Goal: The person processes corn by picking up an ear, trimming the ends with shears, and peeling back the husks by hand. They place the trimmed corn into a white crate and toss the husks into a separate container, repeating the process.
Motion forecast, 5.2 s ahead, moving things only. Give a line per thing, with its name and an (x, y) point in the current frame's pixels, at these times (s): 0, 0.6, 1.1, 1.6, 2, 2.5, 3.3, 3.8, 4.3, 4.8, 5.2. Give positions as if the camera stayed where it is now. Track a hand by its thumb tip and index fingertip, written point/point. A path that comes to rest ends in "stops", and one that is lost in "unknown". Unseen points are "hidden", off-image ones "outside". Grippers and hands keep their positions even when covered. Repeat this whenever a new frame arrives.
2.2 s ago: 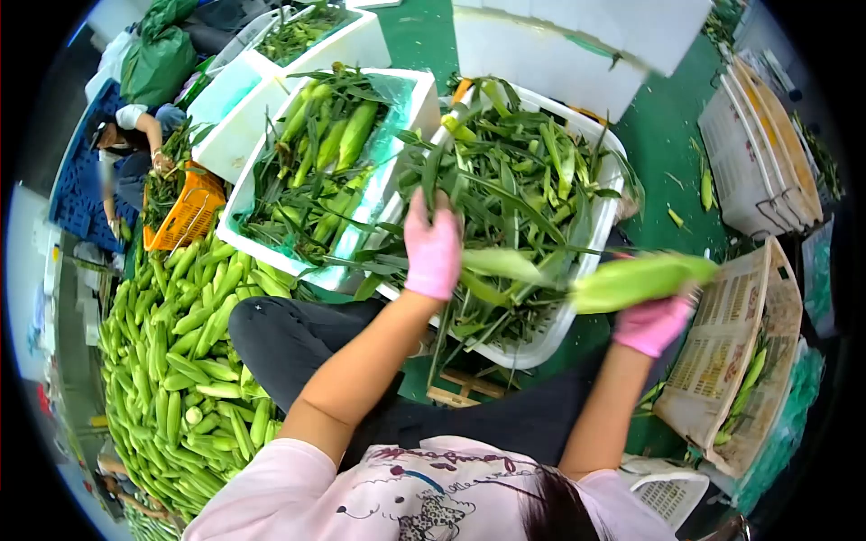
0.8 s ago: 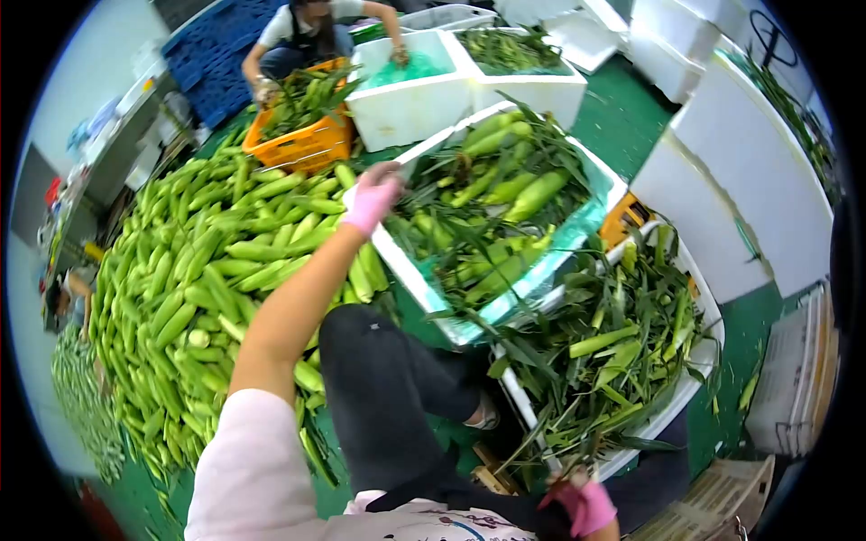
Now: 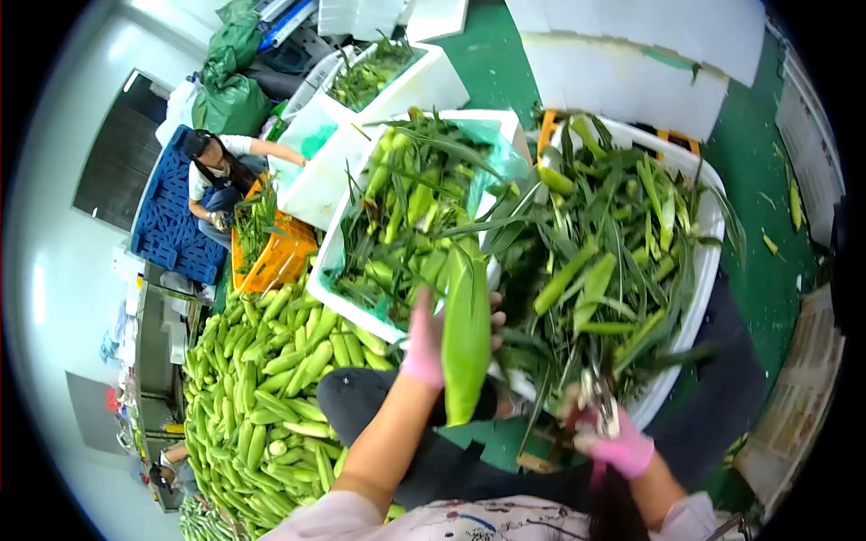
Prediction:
pruning shears with pink handles: (599, 408) (611, 396) (617, 418) (613, 401) (605, 455) (587, 440) (560, 476) (593, 318) (642, 399) (622, 401) (648, 442)
plump green ear of corn: (465, 331) (535, 401) (502, 428) (516, 422) (507, 441) (513, 309) (512, 381) (471, 432) (551, 404) (554, 405) (559, 429)
pale green corn husk: hidden hidden hidden hidden hidden hidden hidden (580, 255) (614, 190) stops
left hand: (427, 288)/(480, 284) (535, 354)/(574, 368) (520, 413)/(557, 406) (514, 421)/(547, 422) (493, 447)/(536, 458) (471, 297)/(499, 276) (470, 330)/(523, 350) (454, 377)/(527, 385) (555, 409)/(557, 368) (558, 428)/(568, 374) (579, 464)/(592, 405)
right hand: (579, 445)/(574, 395) (589, 422)/(586, 401) (597, 454)/(587, 387) (604, 435)/(592, 419) (598, 491)/(576, 459) (563, 469)/(568, 421) (544, 501)/(540, 474) (624, 306)/(591, 303) (597, 440)/(601, 407) (585, 432)/(587, 392) (597, 476)/(605, 416)

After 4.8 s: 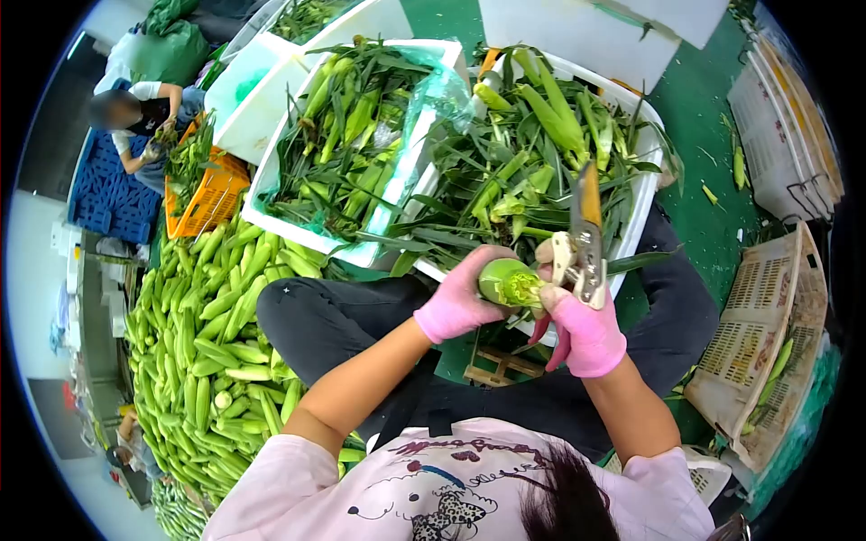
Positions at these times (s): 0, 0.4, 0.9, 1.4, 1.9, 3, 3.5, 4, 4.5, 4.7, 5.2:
pruning shears with pink handles: (582, 260) (622, 283) (506, 255) (521, 352) (546, 336) (642, 183) (546, 274) (543, 279) (554, 301) (567, 302) (548, 291)
plump green ear of corn: (507, 283) (518, 299) (266, 278) hidden hidden hidden hidden hidden hidden hidden hidden
green ear of corn with brown silk: hidden hidden hidden (329, 123) (379, 102) (441, 267) (409, 247) (461, 281) (504, 248) (485, 244) (471, 264)
left hand: (513, 317)/(516, 259) (543, 345)/(547, 282) (242, 262)/(268, 237) (228, 194)/(233, 190) (390, 104)/(380, 113) (411, 243)/(475, 247) (393, 235)/(412, 199) (410, 264)/(475, 272) (481, 300)/(470, 232) (463, 297)/(449, 233) (463, 308)/(445, 215)
right hand: (549, 293)/(543, 256) (577, 325)/(568, 269) (478, 240)/(481, 222) (520, 366)/(512, 336) (540, 341)/(520, 340) (604, 239)/(596, 209) (523, 321)/(520, 252) (530, 315)/(518, 308) (534, 335)/(546, 282) (549, 342)/(552, 289) (526, 334)/(525, 307)

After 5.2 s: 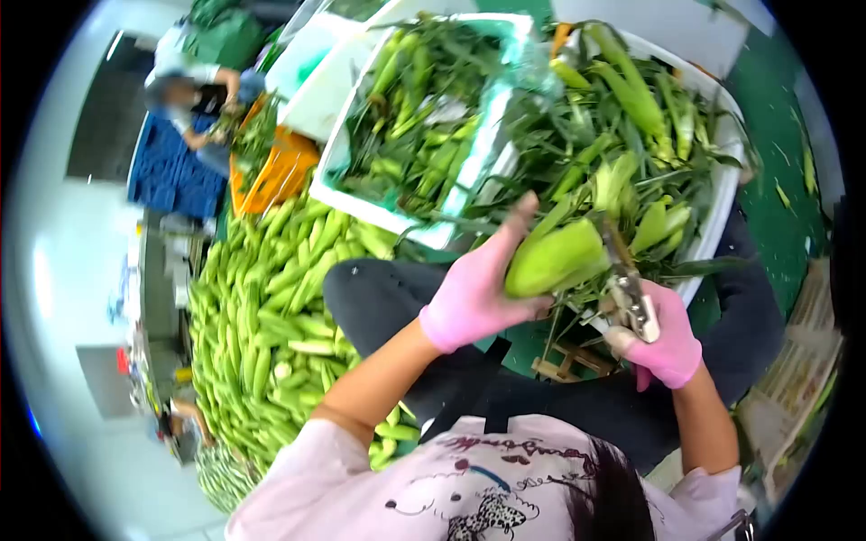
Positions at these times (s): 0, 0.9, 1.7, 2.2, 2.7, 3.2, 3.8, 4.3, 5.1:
pruning shears with pink handles: (631, 295) (547, 291) (631, 277) (571, 303) (578, 323) (585, 344) (640, 326) (644, 358) (728, 489)
green ear of corn with brown silk: (555, 260) (486, 216) (452, 314) (473, 375) hidden hidden hidden hidden hidden
pale green corn husk: hidden hidden (612, 217) (650, 243) stops
narrow strip of corn husk: hidden hidden (381, 334) (420, 418) (479, 356) (555, 260) (610, 168) (598, 162) (598, 162)
left hand: (542, 304)/(528, 203) (423, 210)/(470, 191) (439, 258)/(501, 238) (458, 380)/(495, 364) unknown
right hand: (603, 341)/(605, 309) (523, 299)/(547, 256) (658, 311)/(609, 280) (583, 290)/(562, 282) unknown

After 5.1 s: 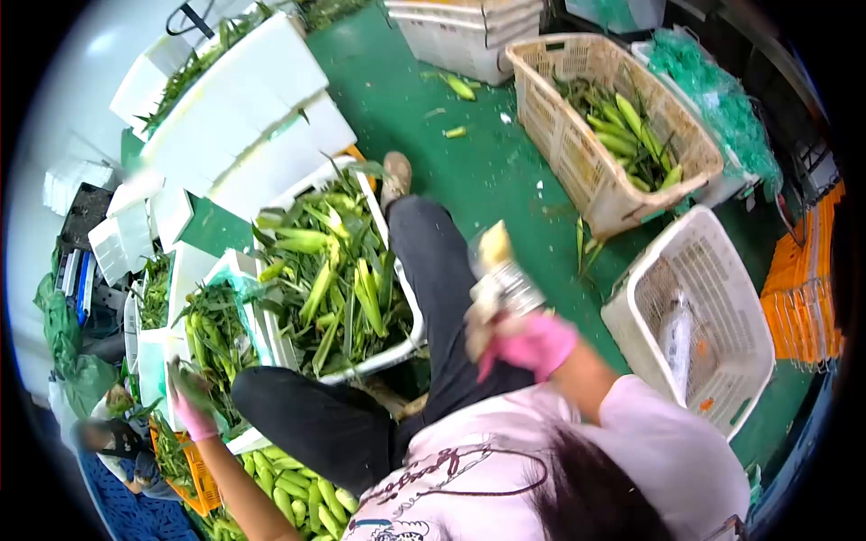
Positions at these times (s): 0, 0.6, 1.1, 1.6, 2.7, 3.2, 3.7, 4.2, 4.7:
pruning shears with pink handles: (501, 291) (475, 161) (459, 103) (279, 194) (316, 200) hidden hidden hidden (329, 371)
long dark green corn leaf: (192, 385) (236, 370) (255, 408) hidden hidden hidden hidden hidden hidden
left hand: (185, 377)/(182, 359) (179, 344)/(175, 322) (223, 441)/(217, 432) (411, 382)/(415, 366) (425, 365)/(417, 364) (254, 325)/(253, 318) unknown
right hand: (507, 324)/(479, 315) (515, 323)/(525, 330) (448, 140)/(452, 132) (277, 211)/(283, 200) (312, 233)/(308, 212) (292, 296)/(293, 274) unknown

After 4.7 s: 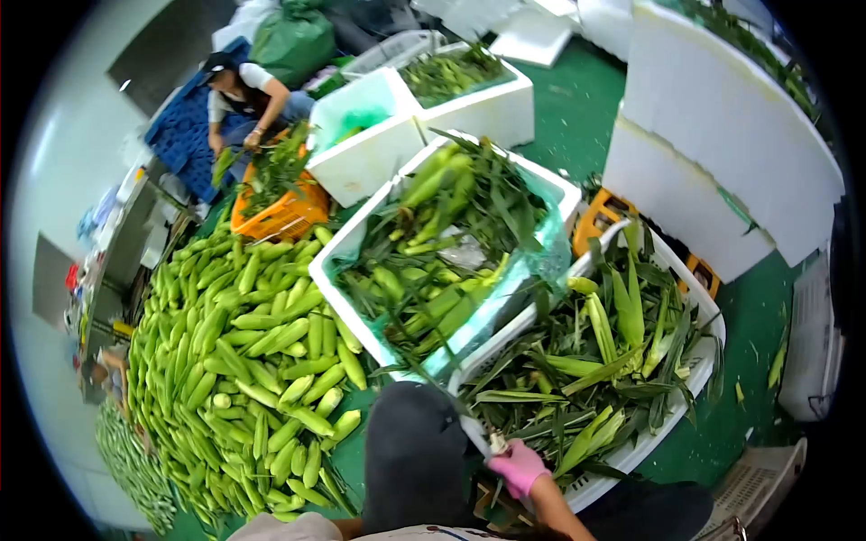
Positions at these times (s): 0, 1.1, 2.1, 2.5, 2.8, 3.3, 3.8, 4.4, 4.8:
pruning shears with pink handles: (490, 444) (674, 423) (695, 453) (686, 486) (542, 524) outside (548, 527) (623, 523) (595, 523)
leafy green ear of corn: hidden hidden hidden hidden hidden (431, 290) (442, 304) (623, 482) (575, 493)
white plastic crate of husks: (593, 362) (602, 369) (632, 395) (623, 405) stops
left hand: (375, 474)/(377, 477) (383, 369)/(391, 364) (441, 362)/(436, 352) (446, 361)/(437, 348) (441, 361)/(435, 346) (455, 299)/(442, 291) (435, 357)/(462, 304) (585, 500)/(626, 464) (537, 523)/(574, 489)
right hand: (490, 461)/(504, 456) (667, 427)/(662, 430) (682, 452)/(684, 457) (674, 479)/(691, 469) (528, 540)/(531, 514) outside/(521, 532) outside/(531, 516) outside/(633, 504) (584, 534)/(598, 515)

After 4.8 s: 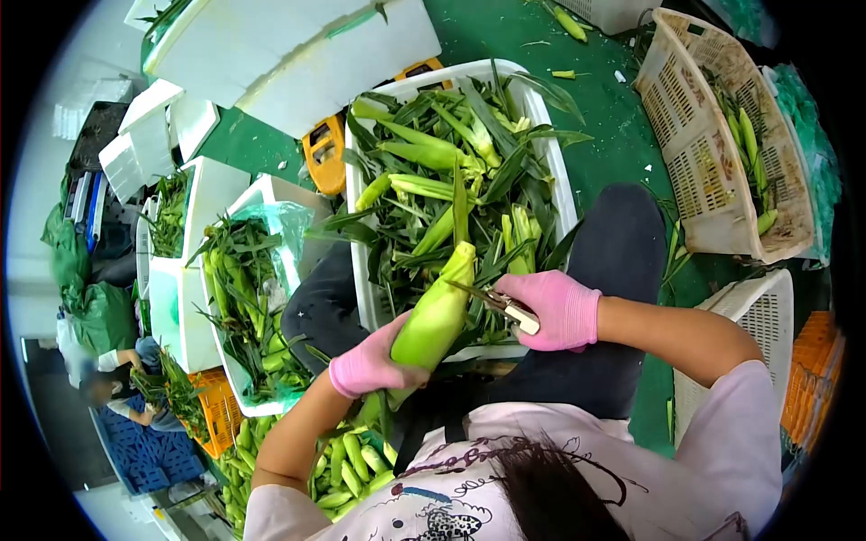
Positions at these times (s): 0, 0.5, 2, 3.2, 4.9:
pruning shears with pink handles: (511, 311) (553, 300) (511, 340) (507, 310) hidden
leafy green ear of corn: (430, 325) (379, 273) (421, 370) (405, 339) (273, 537)
left hand: (428, 380)/(440, 320) (343, 275)/(387, 255) (408, 369)/(458, 344) (405, 360)/(425, 335) (274, 523)/(278, 525)
right hand: (517, 329)/(502, 303) (533, 338)/(523, 315) (506, 383)/(478, 321) (487, 360)/(481, 321) (409, 267)/(405, 221)

